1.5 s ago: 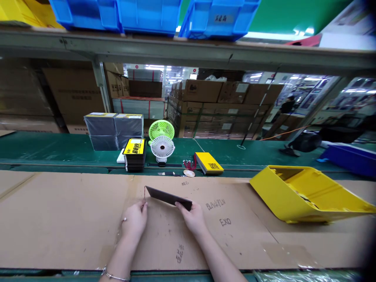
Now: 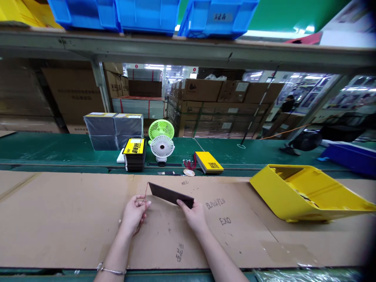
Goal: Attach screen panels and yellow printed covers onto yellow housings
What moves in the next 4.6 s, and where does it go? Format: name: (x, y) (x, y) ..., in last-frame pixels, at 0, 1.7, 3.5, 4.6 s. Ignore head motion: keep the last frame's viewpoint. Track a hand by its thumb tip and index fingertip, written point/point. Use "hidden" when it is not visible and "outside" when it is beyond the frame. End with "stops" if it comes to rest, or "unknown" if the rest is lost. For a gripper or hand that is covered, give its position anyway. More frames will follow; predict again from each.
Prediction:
black screen panel with thin wires: (171, 195) (173, 193) (178, 191) (189, 186)
left hand: (149, 200)/(144, 197) (140, 198)/(143, 205) unknown
right hand: (179, 199)/(179, 197) (180, 198)/(181, 195) (184, 196)/(185, 193) (193, 192)/(196, 190)

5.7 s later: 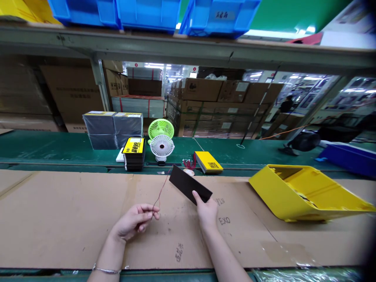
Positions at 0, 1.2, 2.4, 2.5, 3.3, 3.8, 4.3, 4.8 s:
left hand: (152, 214)/(157, 210) (138, 196)/(127, 190) (120, 188)/(125, 182) (119, 188)/(121, 179) (145, 203)/(145, 205) (119, 190)/(123, 187) unknown

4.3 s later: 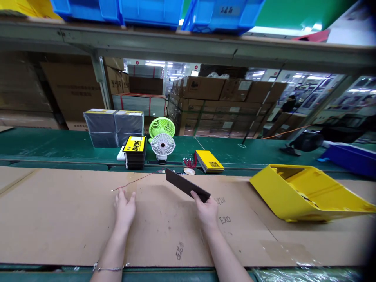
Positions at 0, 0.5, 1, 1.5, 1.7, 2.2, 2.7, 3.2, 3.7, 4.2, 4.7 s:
black screen panel with thin wires: (187, 186) (195, 185) (192, 184) (190, 185) (195, 184) (191, 184) (182, 189) (195, 184) (184, 189) (191, 184) (194, 184)
right hand: (193, 191)/(195, 189) (199, 189)/(203, 189) (197, 189)/(200, 188) (196, 190)/(198, 188) (199, 189)/(202, 187) (195, 189)/(198, 187) (189, 193)/(191, 190) (200, 188)/(203, 187) (190, 192)/(192, 189) (196, 189)/(197, 187) (198, 189)/(201, 187)

